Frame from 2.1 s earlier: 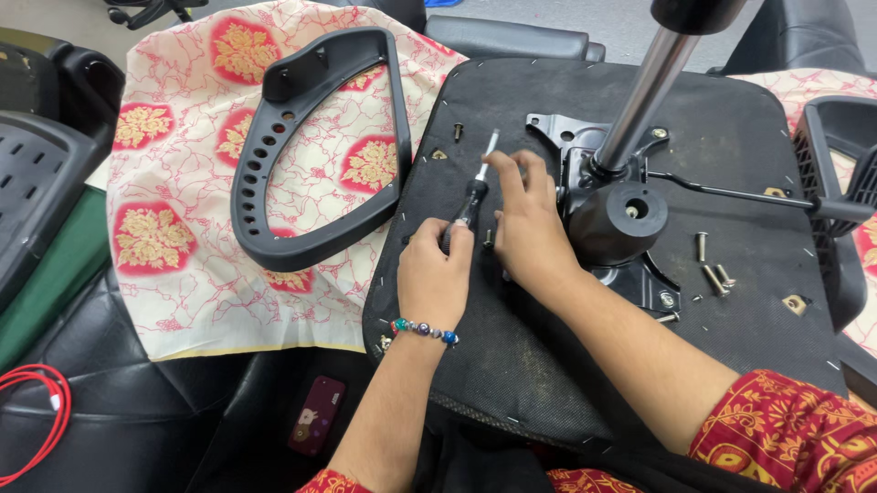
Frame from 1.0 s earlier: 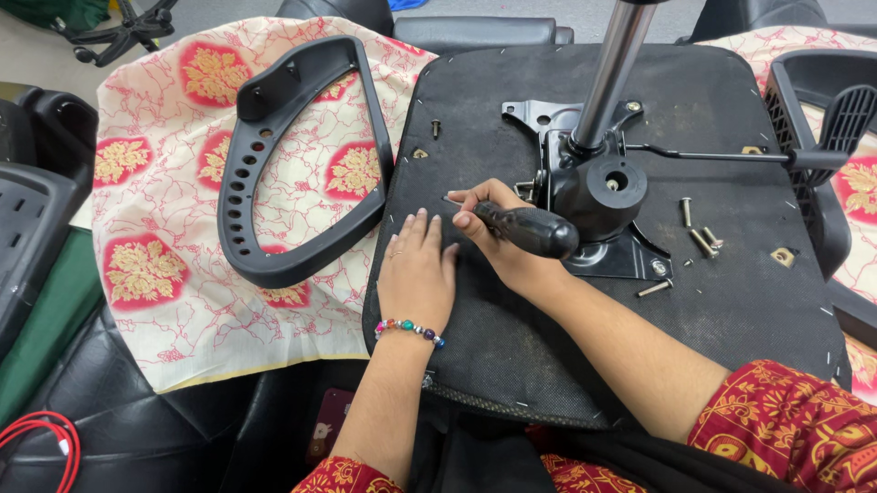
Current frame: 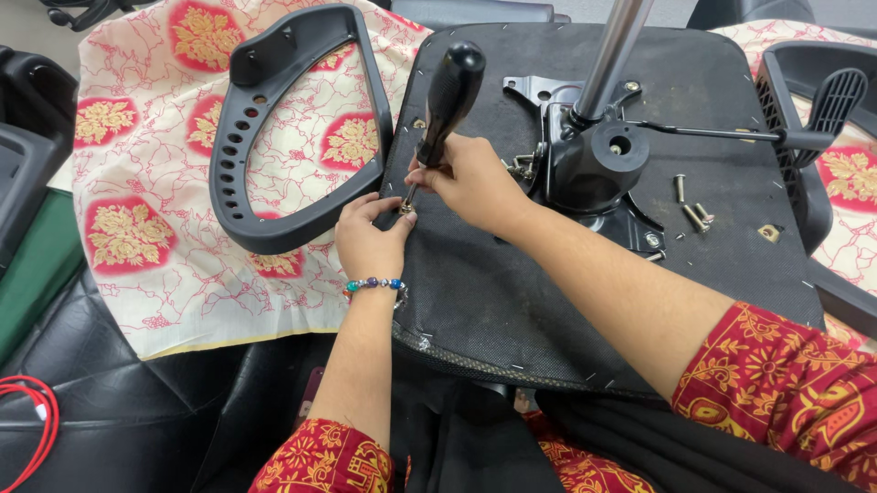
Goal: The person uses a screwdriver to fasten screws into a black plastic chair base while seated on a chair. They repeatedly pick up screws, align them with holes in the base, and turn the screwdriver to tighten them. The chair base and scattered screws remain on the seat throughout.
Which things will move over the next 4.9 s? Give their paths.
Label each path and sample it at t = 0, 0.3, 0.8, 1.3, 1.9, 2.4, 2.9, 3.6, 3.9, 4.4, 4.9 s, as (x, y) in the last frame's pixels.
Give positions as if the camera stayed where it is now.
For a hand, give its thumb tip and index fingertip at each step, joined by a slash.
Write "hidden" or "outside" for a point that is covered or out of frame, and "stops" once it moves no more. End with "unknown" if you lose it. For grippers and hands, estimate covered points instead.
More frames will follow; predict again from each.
black-handled screwdriver: (437, 130) (419, 127) (397, 109) (376, 124) (398, 124) (387, 118) (371, 129) (368, 138) (378, 137) (355, 154) (404, 114)
right hand: (416, 173)/(416, 165) (406, 173)/(410, 161) (386, 165)/(408, 122) (376, 166)/(390, 141) (383, 148)/(397, 128) (388, 150)/(385, 133) (389, 133)/(362, 143) (386, 132)/(363, 154) (379, 120)/(377, 161) (374, 144)/(358, 170) (409, 99)/(394, 155)

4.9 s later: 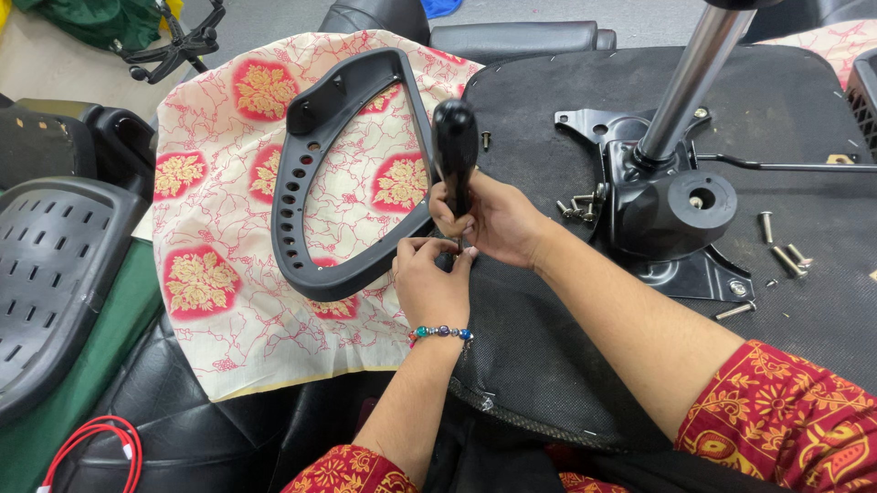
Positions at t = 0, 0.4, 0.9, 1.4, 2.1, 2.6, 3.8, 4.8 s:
black-handled screwdriver: (456, 171) (411, 205) (396, 183) (405, 206) (391, 191) (423, 186) (529, 208) (497, 272)
left hand: (472, 253)/(456, 254) (463, 257)/(447, 248) (464, 255)/(451, 248) (462, 251)/(449, 247) (458, 249)/(441, 234) (464, 252)/(445, 239) (465, 255)/(454, 253) (469, 252)/(461, 244)
right hand: (462, 155)/(447, 214) (434, 189)/(414, 222) (440, 174)/(405, 196) (435, 184)/(398, 211) (402, 216)/(409, 199) (419, 210)/(417, 194) (485, 215)/(515, 192) (479, 277)/(474, 251)

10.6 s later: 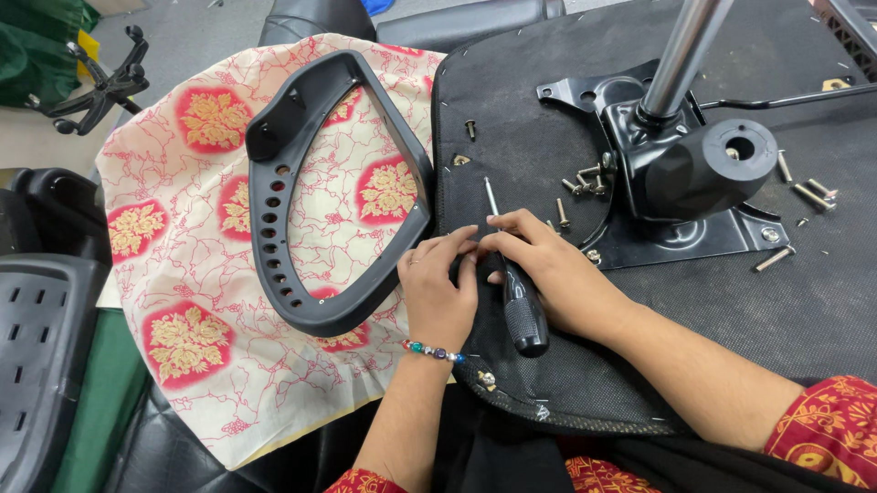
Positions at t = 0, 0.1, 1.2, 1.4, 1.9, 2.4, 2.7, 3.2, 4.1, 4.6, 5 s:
black-handled screwdriver: (510, 270) (510, 270) (513, 266) (511, 267) (514, 267) (511, 267) (512, 267) (515, 267) (535, 253) (540, 165) (488, 165)
left hand: (472, 254)/(474, 229) (473, 251)/(473, 225) (483, 257)/(469, 259) (481, 253)/(463, 256) (474, 258)/(475, 249) (475, 257)/(475, 249) (478, 255)/(474, 249) (482, 257)/(479, 233) (488, 255)/(478, 255) (489, 255)/(471, 256) (492, 254)/(478, 253)
right hand: (499, 276)/(485, 249) (510, 279)/(484, 248) (494, 270)/(489, 244) (498, 270)/(487, 248) (497, 272)/(488, 248) (498, 274)/(486, 246) (497, 273)/(486, 248) (496, 275)/(489, 247) (505, 244)/(499, 229) (503, 193)/(506, 172) (459, 211)/(475, 155)

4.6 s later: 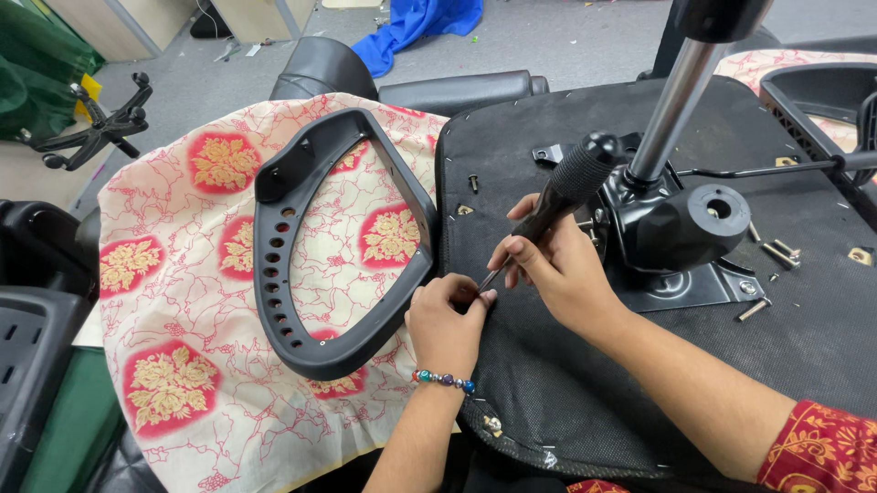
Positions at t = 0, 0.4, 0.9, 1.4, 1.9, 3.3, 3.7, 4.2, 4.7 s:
black-handled screwdriver: (545, 214) (500, 210) (481, 213) (475, 223) (481, 208) (471, 203) (463, 215) (471, 220) (474, 219)
right hand: (512, 236)/(514, 218) (472, 249)/(488, 200) (461, 243)/(478, 210) (464, 257)/(461, 210) (470, 244)/(466, 209) (489, 224)/(457, 227) (482, 234)/(461, 239) (488, 237)/(462, 235) (491, 247)/(469, 234)

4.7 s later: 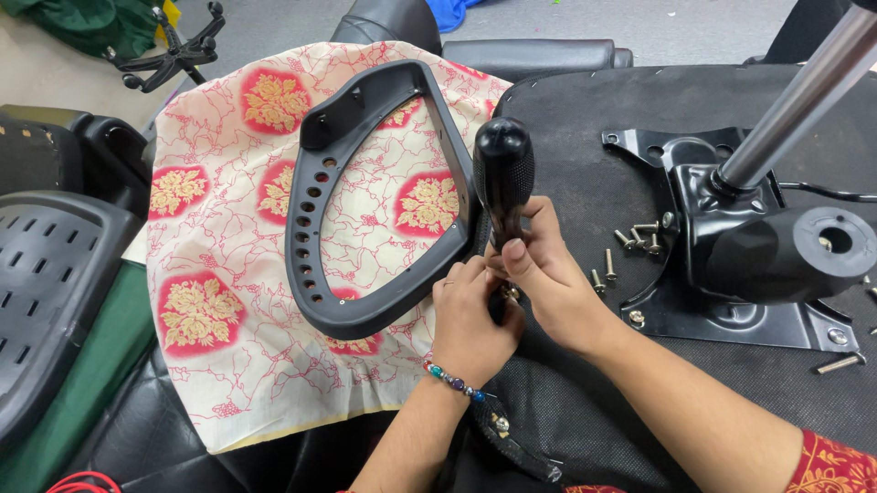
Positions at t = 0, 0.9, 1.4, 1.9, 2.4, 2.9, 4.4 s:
black-handled screwdriver: (506, 208) (511, 207) (517, 207) (527, 191) (546, 193) (593, 198) (599, 211)
left hand: (512, 304)/(509, 286) (521, 290)/(499, 285) (521, 296)/(503, 282) (524, 294)/(503, 283) (515, 294)/(508, 263) (519, 294)/(480, 248) (521, 299)/(513, 287)
right hand: (519, 244)/(498, 223) (527, 245)/(481, 226) (537, 235)/(492, 227) (536, 230)/(500, 209) (547, 226)/(521, 209) (574, 219)/(562, 200) (577, 200)/(573, 202)

